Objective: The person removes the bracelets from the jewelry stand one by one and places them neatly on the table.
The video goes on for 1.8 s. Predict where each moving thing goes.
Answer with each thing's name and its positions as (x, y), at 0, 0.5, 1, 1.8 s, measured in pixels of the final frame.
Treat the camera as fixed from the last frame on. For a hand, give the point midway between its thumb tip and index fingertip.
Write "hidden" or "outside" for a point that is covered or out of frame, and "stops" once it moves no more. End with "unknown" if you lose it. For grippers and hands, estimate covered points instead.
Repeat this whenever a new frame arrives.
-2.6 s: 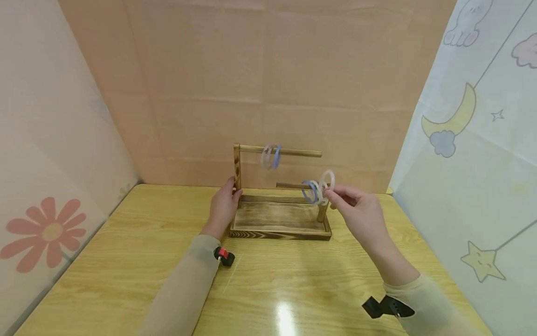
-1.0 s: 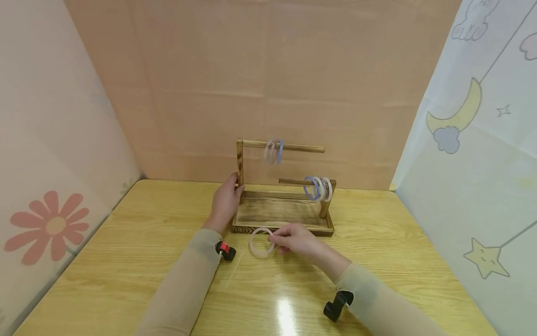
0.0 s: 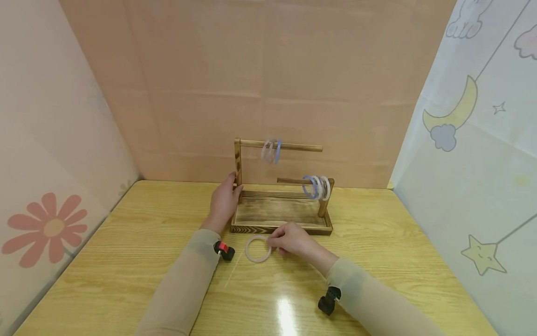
right hand: (270, 246) (270, 247) (270, 247) (284, 203)

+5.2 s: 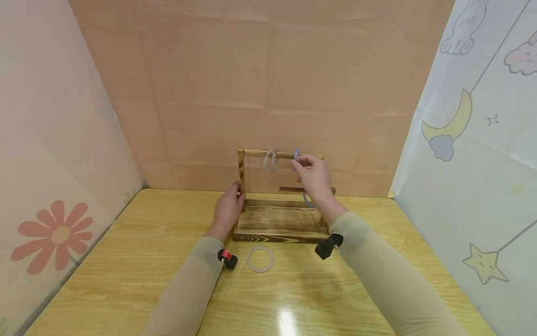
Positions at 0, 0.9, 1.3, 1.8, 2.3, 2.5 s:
blue bracelet: (296, 159) (315, 159) (324, 161) (329, 164) (329, 168) (326, 172)
right hand: (296, 161) (316, 162) (324, 162) (331, 165) (335, 170) (333, 176)

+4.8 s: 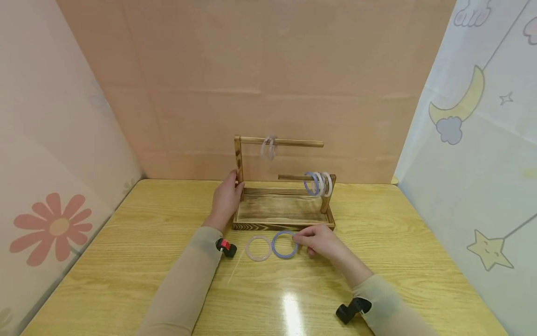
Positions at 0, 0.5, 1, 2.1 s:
right hand: (297, 242) (298, 243) (298, 244) (298, 206)

